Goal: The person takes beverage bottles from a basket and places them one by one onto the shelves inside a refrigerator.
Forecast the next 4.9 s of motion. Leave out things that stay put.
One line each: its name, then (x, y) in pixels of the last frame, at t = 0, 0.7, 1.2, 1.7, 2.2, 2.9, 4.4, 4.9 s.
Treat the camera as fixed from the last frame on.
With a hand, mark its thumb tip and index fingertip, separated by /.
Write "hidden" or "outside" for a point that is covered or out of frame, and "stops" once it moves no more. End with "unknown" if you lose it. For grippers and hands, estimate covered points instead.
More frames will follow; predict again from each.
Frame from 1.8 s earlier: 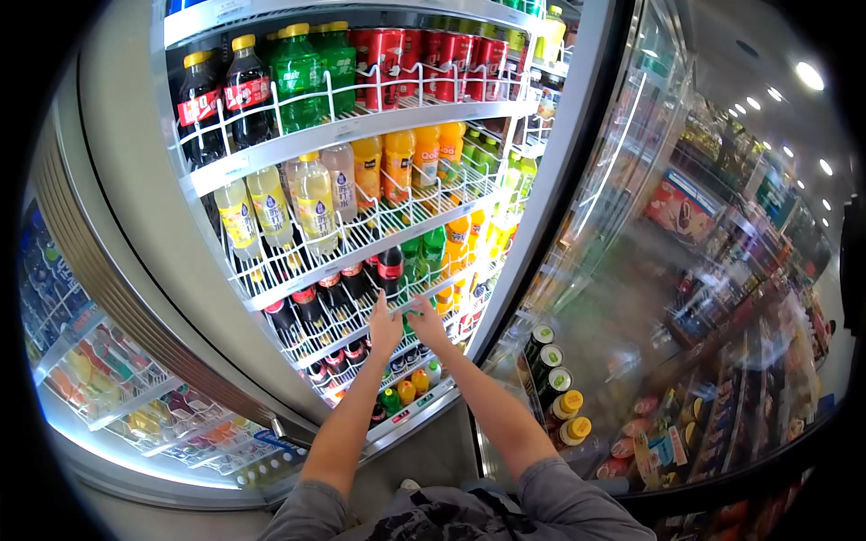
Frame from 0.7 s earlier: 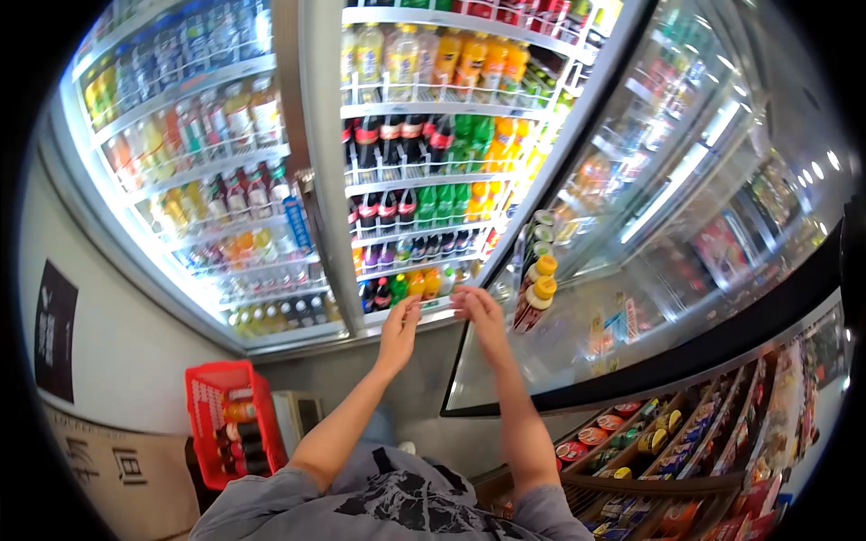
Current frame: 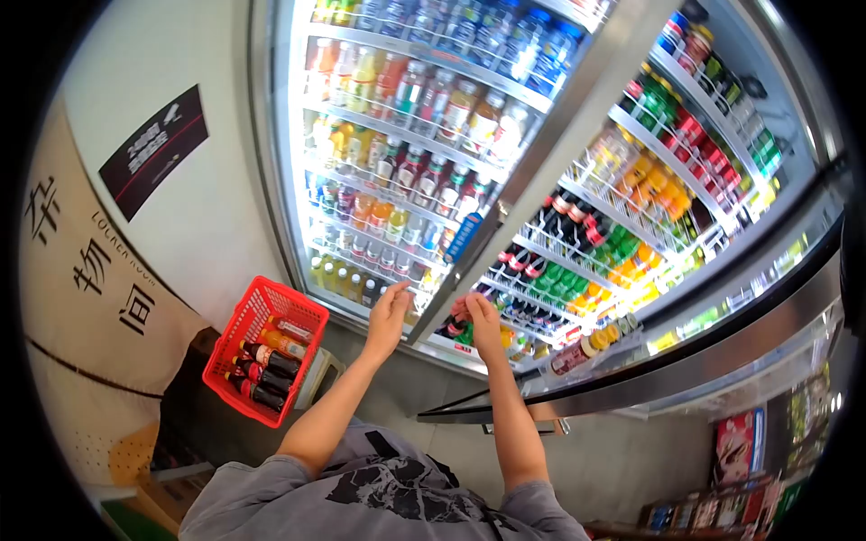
cola bottle with cream label: (271, 358) (271, 358) (271, 358) (271, 358) (272, 358) (258, 331) (492, 257) (475, 254)
glass refrigerator door: (649, 335) (649, 335) (649, 335) (649, 335) (649, 335) (649, 335) (649, 335) (641, 219)
left hand: (404, 295)/(410, 285) (285, 304)/(286, 296) (234, 363)/(235, 359) (272, 371)/(265, 371) (272, 373)/(268, 371) (252, 340)/(252, 341) (502, 272)/(489, 248) (482, 270)/(471, 246)
right hand: (470, 298)/(458, 302) (323, 263)/(320, 273) (260, 313)/(257, 316) (272, 354)/(273, 344) (272, 369)/(275, 349) (258, 345)/(260, 320) (517, 250)/(524, 238) (504, 230)/(502, 247)

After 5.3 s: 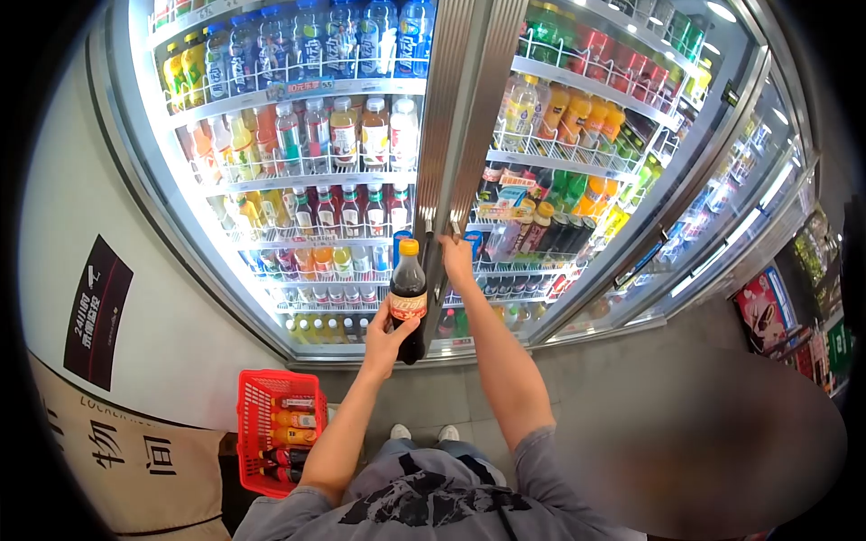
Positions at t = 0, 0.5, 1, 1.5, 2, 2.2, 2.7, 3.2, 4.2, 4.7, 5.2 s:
cola bottle with cream label: (407, 302) (432, 344) (538, 427) (623, 441) (566, 338) (543, 287) (520, 216) (515, 179) (496, 186) stops
glass refrigerator door: (568, 189) (575, 218) (614, 302) (694, 348) (728, 276) stops
left hand: (417, 322)/(401, 294) (440, 366)/(424, 331) (543, 448)/(535, 412) (621, 460)/(618, 428) (567, 352)/(556, 328) (547, 305)/(528, 279) (523, 232)/(508, 206) (510, 195)/(503, 168) (503, 224)/(491, 208) (509, 287)/(510, 278) (479, 340)/(478, 325)
right hand: (441, 236)/(443, 252) (476, 318)/(475, 331) (597, 423)/(581, 436) (645, 475)/(656, 471) (575, 352)/(580, 338) (553, 303)/(558, 289) (527, 233)/(533, 212) (514, 192)/(524, 178) (507, 234)/(516, 217) (516, 287)/(514, 276) (537, 309)/(527, 301)

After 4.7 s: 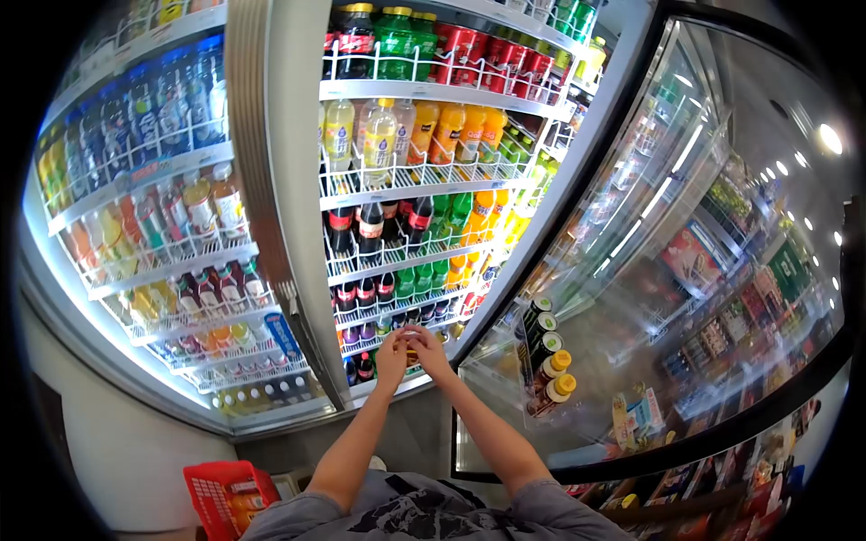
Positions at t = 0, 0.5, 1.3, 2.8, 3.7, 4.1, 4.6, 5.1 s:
cola bottle with red label: outside outside outside outside outside (205, 495) (284, 408) (287, 395)
glass refrigerator door: (656, 270) (656, 270) (656, 270) (656, 270) (656, 270) (656, 270) (656, 270) (440, 231)
left hand: (403, 340)/(402, 330) (372, 423)/(367, 407) (219, 520)/(210, 502) outside outside (218, 498)/(190, 485) (301, 413)/(276, 392) (302, 401)/(283, 381)
right hand: (411, 340)/(406, 328) (428, 375)/(416, 368) (266, 430)/(254, 430) outside/(240, 534) outside/(204, 530) (223, 511)/(196, 473) (325, 370)/(330, 344) (296, 331)/(320, 324)

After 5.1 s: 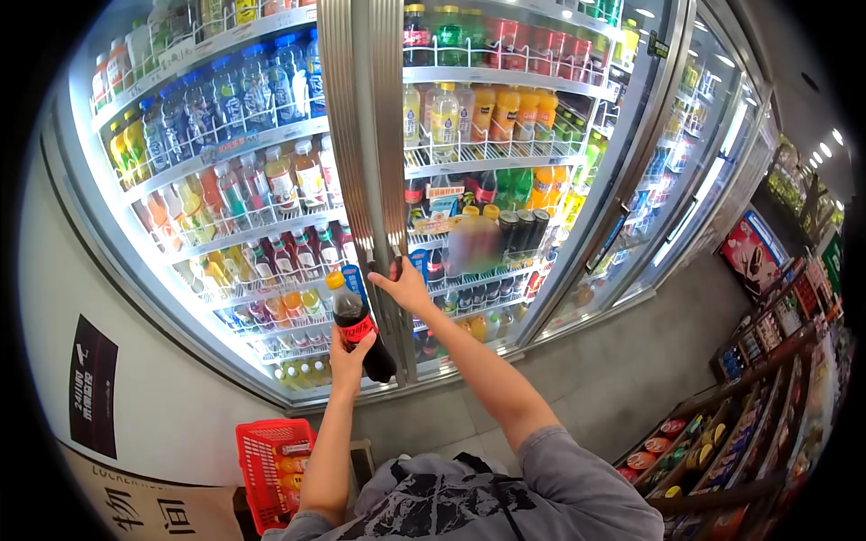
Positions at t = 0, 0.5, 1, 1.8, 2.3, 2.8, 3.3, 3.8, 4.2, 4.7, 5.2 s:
cola bottle with red label: (359, 329) (350, 322) (401, 369) (594, 427) (562, 324) (505, 236) (487, 205) (464, 193) (467, 199) (462, 201) (459, 199)
glass refrigerator door: (501, 189) (489, 197) (514, 253) (706, 357) (693, 270) stops
left hand: (372, 334)/(356, 317) (365, 331)/(350, 309) (418, 381)/(405, 360) (605, 444)/(602, 419) (572, 329)/(568, 314) (512, 237)/(508, 226) (494, 212)/(481, 189) (468, 200)/(456, 179) (464, 205)/(453, 190) (461, 213)/(455, 192) (478, 243)/(473, 231)
right hand: (372, 276)/(393, 273) (383, 276)/(401, 296) (462, 346)/(457, 366) (669, 454)/(677, 453) (575, 337)/(580, 323) (510, 251)/(522, 233) (490, 211)/(501, 197) (470, 200)/(480, 181) (467, 205)/(476, 189) (464, 204)/(472, 195) (492, 234)/(491, 227)

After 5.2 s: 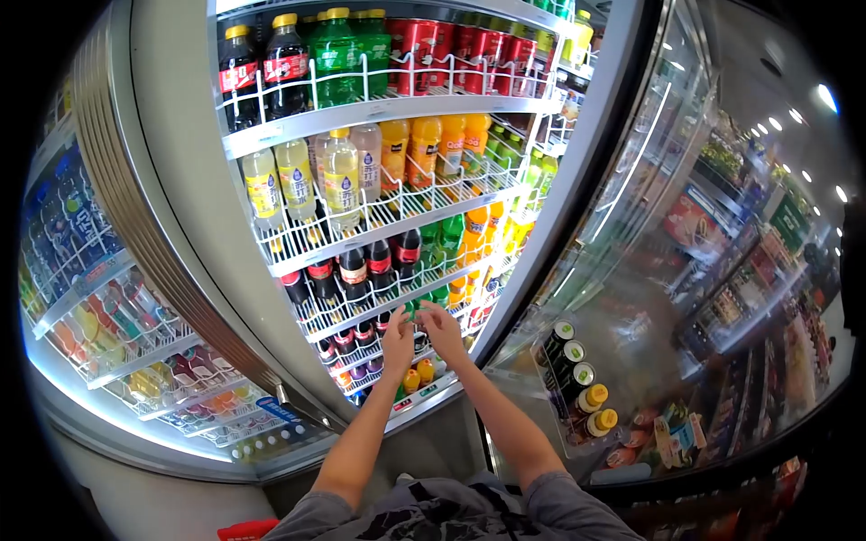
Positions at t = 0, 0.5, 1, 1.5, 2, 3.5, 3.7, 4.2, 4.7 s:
left hand: (409, 326)/(401, 310) (460, 376)/(456, 358) (406, 491)/(398, 475) outside outside outside outside outside outside
right hand: (424, 315)/(422, 304) (478, 377)/(470, 363) (438, 453)/(420, 446) (317, 524)/(305, 521) outside outside outside outside outside

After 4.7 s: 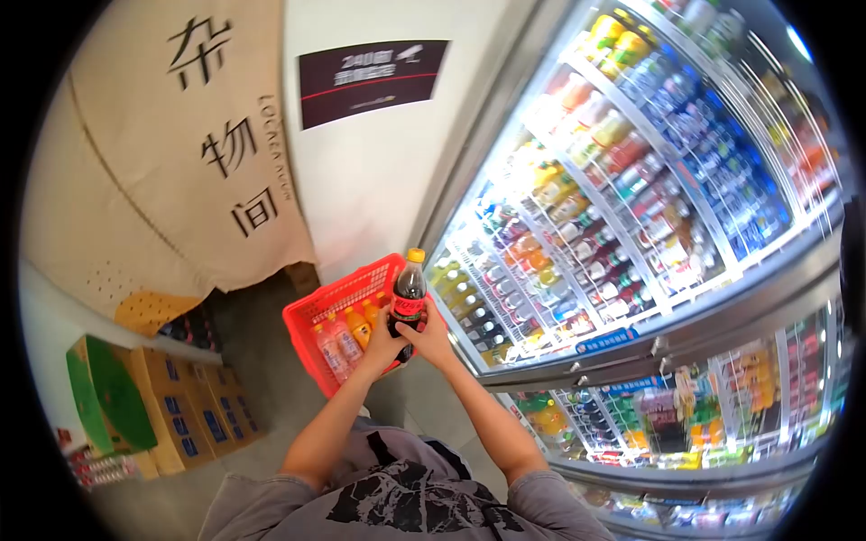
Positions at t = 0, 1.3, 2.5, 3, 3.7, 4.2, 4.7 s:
cola bottle with red label: (407, 306) (606, 363) (597, 409) (569, 491) outside (618, 493) (658, 414)
glass refrigerator door: (670, 406) (732, 408) (689, 438) (658, 476) outside stops
left hand: (414, 332)/(399, 306) (609, 399)/(611, 368) (594, 439)/(603, 408) (563, 527)/(578, 501) outside (621, 501)/(623, 495) (661, 425)/(662, 411)
right hand: (397, 325)/(417, 296) (652, 367)/(648, 374) (635, 436)/(613, 443) (594, 537)/(571, 536) outside (618, 513)/(627, 507) (664, 433)/(668, 426)

